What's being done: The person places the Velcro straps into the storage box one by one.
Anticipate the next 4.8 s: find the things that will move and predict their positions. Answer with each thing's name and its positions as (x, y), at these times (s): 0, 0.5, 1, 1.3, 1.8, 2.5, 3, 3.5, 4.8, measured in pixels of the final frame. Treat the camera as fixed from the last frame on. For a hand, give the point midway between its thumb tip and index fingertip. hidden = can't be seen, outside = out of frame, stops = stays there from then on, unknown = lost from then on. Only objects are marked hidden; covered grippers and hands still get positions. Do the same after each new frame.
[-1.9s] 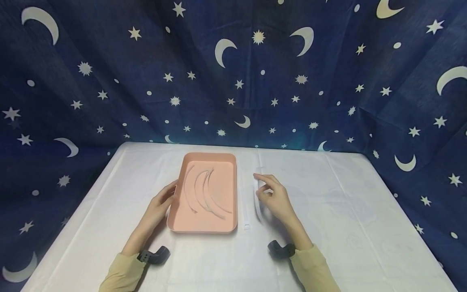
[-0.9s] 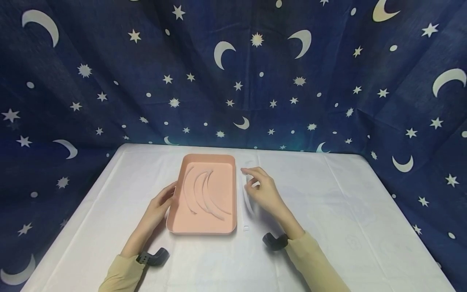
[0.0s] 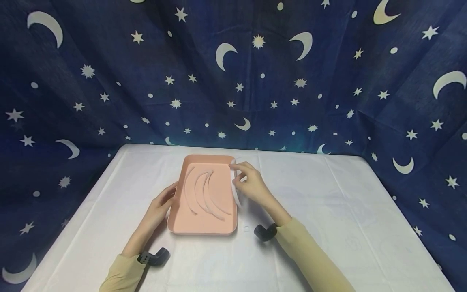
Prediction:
white Velcro strap: (233, 185) (225, 185) (220, 186) (218, 187) stops
right hand: (234, 174) (225, 173) (221, 175) (218, 177) (216, 180) (218, 182) (222, 186) (231, 190) (243, 196)

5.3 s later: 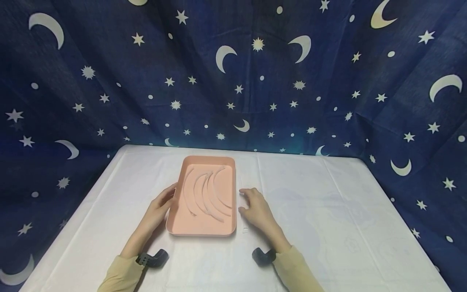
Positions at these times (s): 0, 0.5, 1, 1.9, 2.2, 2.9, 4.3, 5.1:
white Velcro strap: (244, 204) (244, 204) (244, 203) (247, 201) (247, 200) (247, 198) (232, 190) (225, 190)
right hand: (241, 200) (241, 203) (244, 202) (248, 202) (248, 199) (248, 195) (232, 190) (226, 188)

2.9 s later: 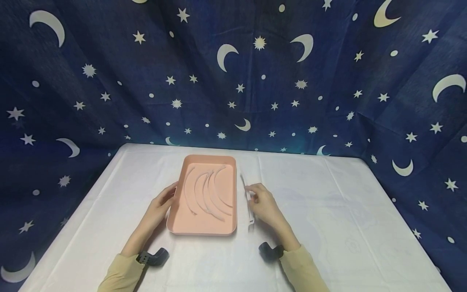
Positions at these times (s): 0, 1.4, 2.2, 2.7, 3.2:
white Velcro strap: (247, 198) (233, 189) (226, 189) (223, 193) (224, 193)
right hand: (249, 195) (233, 190) (227, 187) stops

